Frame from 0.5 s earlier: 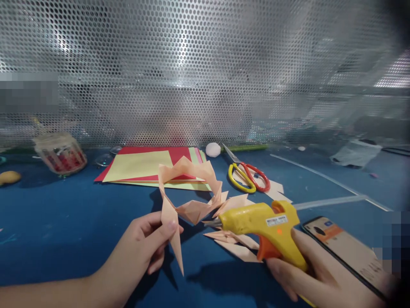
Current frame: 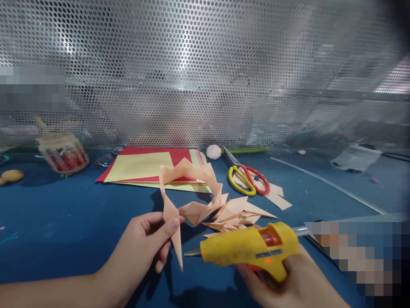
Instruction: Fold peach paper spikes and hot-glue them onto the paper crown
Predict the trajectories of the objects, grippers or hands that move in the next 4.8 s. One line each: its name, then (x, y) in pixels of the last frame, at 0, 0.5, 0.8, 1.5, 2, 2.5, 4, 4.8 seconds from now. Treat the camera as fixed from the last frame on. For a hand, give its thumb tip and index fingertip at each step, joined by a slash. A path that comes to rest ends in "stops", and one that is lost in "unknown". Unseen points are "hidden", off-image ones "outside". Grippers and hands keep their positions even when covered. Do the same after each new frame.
yellow hot glue gun: (255, 248) (247, 246) (248, 243) (246, 242) (246, 242) stops
left hand: (188, 216)/(181, 234) (188, 220)/(178, 231) (187, 220)/(177, 229) (187, 217)/(175, 230) (187, 217)/(179, 227) (188, 217)/(178, 229) (187, 213)/(178, 225) (188, 215)/(179, 223)
right hand: (239, 263)/(242, 281) (233, 254)/(223, 251) (236, 255)/(232, 263) (237, 253)/(238, 266) (237, 254)/(233, 263) (237, 254)/(239, 267) (239, 255)/(244, 272) (241, 253)/(244, 273)

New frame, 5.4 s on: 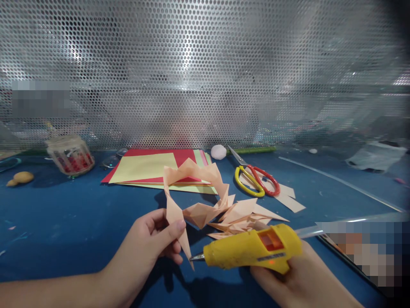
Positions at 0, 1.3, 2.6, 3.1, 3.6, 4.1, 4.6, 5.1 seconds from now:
right hand: (253, 257)/(252, 279) (253, 258)/(250, 281) (253, 254)/(252, 278) (255, 253)/(252, 275) (255, 256)/(253, 278) (255, 256)/(251, 276) (250, 257)/(249, 274) (246, 268)/(240, 273)

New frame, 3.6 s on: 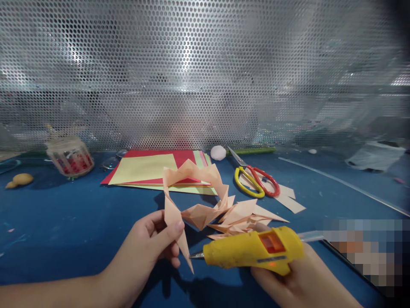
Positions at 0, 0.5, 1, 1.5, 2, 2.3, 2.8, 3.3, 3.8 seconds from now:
folded peach paper spike: (177, 229) (179, 233) (175, 229) (177, 229) (178, 230) (181, 236) (182, 237) (179, 233) (181, 237)
left hand: (193, 220)/(183, 236) (193, 223)/(186, 232) (190, 215)/(183, 230) (190, 216)/(182, 231) (194, 222)/(183, 236) (196, 225)/(182, 242) (195, 229)/(182, 244) (192, 221)/(180, 238) (195, 226)/(182, 239)
right hand: (256, 258)/(253, 280) (256, 257)/(251, 278) (250, 258)/(249, 276) (246, 270)/(241, 275) (247, 270)/(243, 277) (249, 267)/(260, 288) (247, 262)/(262, 287) (250, 265)/(260, 286) (252, 265)/(258, 291)

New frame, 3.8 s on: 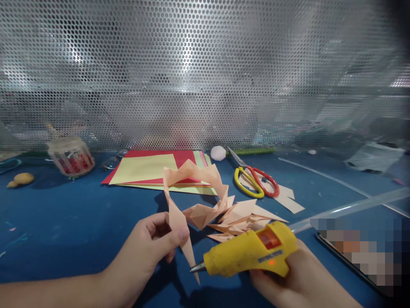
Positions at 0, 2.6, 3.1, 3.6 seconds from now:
left hand: (196, 226)/(183, 239) (198, 238)/(181, 239) (199, 234)/(184, 237) (198, 225)/(178, 242)
right hand: (252, 265)/(258, 290) (243, 273)/(235, 272) (243, 266)/(253, 285) (242, 254)/(246, 276)

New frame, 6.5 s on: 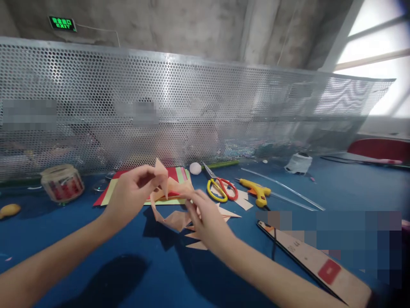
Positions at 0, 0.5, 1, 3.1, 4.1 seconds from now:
folded peach paper spike: (162, 177) (174, 191) (177, 195) (177, 205) (177, 209)
left hand: (166, 173)/(164, 179) (183, 189)/(178, 196) (181, 201)/(179, 210) (185, 212)/(178, 215) (184, 226)/(174, 228)
right hand: (181, 204)/(181, 195) (183, 213)/(182, 222) (184, 213)/(185, 224) (182, 222)/(182, 228) (181, 223)/(181, 230)

